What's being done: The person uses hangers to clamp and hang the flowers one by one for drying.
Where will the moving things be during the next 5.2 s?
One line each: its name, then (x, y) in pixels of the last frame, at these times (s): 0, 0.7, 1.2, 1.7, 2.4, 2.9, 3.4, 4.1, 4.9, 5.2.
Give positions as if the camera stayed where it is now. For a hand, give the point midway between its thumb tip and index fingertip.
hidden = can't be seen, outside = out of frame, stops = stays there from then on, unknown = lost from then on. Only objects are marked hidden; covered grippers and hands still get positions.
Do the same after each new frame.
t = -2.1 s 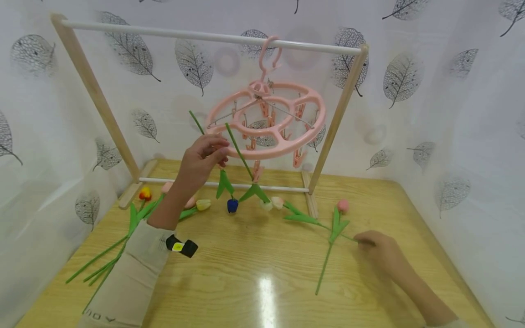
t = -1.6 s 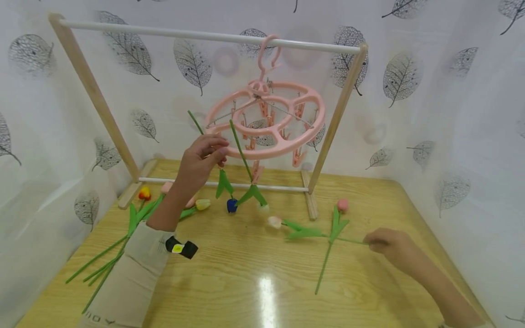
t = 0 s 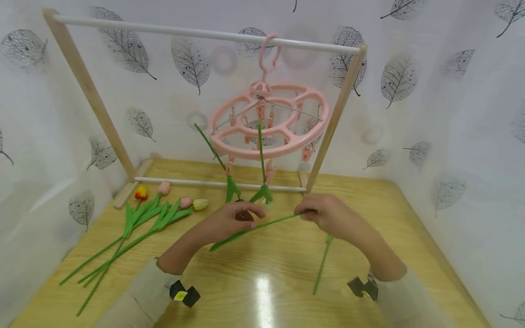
cream white tulip: (249, 231) (254, 233) (263, 215) (277, 208) (279, 209) (275, 203) (275, 205) (270, 193) (258, 184) (257, 184)
left hand: (261, 221) (265, 224) (266, 212) (279, 205) (280, 208) (276, 205) (276, 205) (270, 197) (259, 188) (258, 187)
right hand: (297, 218) (291, 205) (298, 166) (289, 173) (291, 171) (320, 136) (318, 124) (295, 142) (262, 150) (260, 147)

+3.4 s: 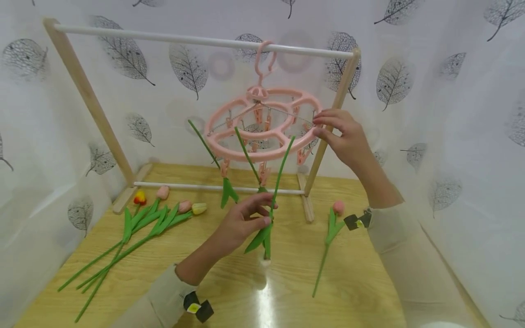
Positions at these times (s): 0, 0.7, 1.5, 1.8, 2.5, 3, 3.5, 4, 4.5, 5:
cream white tulip: (272, 208) (267, 196) (255, 187) (255, 187) (256, 188) (254, 189) (252, 186) (251, 186) (251, 185) (248, 169)
left hand: (273, 208) (267, 200) (256, 191) (255, 190) (256, 191) (255, 192) (253, 191) (252, 191) (251, 190) (250, 173)
right hand: (314, 127) (291, 145) (258, 153) (257, 150) (262, 145) (278, 143) (264, 165) (257, 162) (256, 167) (263, 163)

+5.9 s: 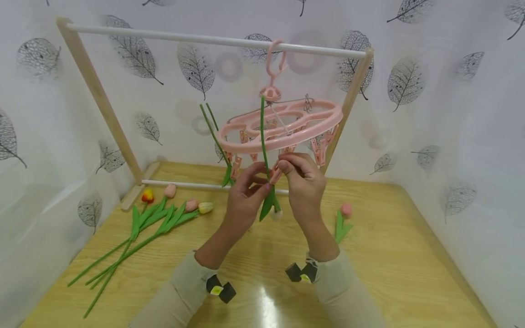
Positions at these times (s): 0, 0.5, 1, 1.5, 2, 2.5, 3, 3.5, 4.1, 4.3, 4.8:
pink tulip: (340, 234) (340, 234) (340, 234) (340, 234) (340, 234) (340, 234) (340, 234) (336, 251) (342, 249) (349, 248) (357, 248)
left hand: (269, 175) (267, 176) (266, 176) (256, 172) (233, 152) (238, 148) stops
right hand: (279, 161) (275, 161) (272, 160) (269, 159) (268, 161) (282, 171) (326, 209) (336, 247) (341, 252) (351, 251) (359, 254)

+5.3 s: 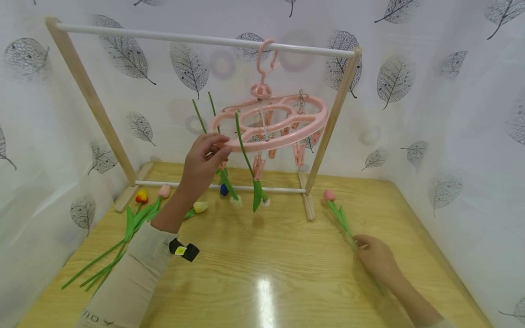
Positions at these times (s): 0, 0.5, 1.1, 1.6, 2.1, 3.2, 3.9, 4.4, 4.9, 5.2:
pink tulip: (353, 241) (344, 238) (302, 239) (269, 232) (265, 229) (258, 230) (273, 216) (280, 214) (282, 214) (276, 214)
left hand: (229, 145) (229, 143) (225, 156) (269, 222) (271, 227) (270, 225) (278, 209) stops
right hand: (359, 246) (353, 249) (317, 246) (290, 234) (280, 226) (266, 207) (288, 174) (288, 171) (289, 171) (300, 159)

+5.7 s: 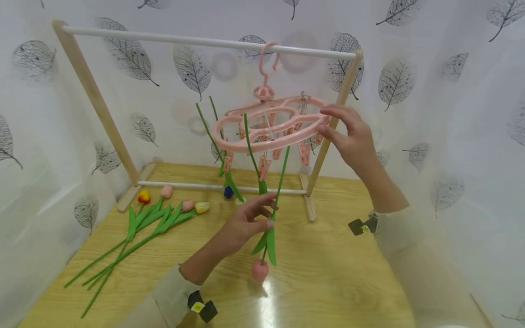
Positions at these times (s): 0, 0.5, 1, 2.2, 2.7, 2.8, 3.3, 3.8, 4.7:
pink tulip: (274, 214) (275, 216) (268, 208) (245, 190) (245, 189) (245, 189) (245, 187) (245, 176) (246, 174)
left hand: (276, 210) (276, 212) (269, 205) (245, 185) (245, 184) (245, 184) (245, 181) (244, 170) (246, 168)
right hand: (320, 120) (315, 129) (298, 141) (260, 143) (262, 140) (263, 138) (280, 149) (268, 155) (266, 157)

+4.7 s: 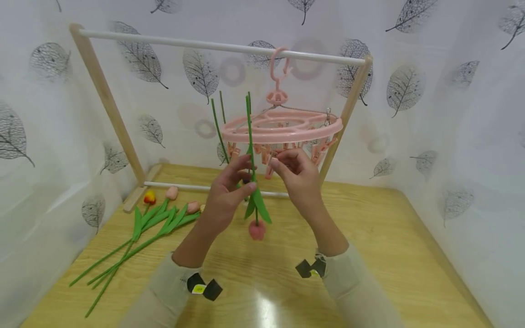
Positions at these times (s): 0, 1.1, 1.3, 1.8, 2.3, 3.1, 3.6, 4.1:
left hand: (253, 171) (259, 171) (259, 171) (260, 172) (260, 173) (258, 175) (246, 178) (193, 198)
right hand: (274, 160) (269, 157) (269, 157) (267, 157) (266, 158) (312, 143) stops

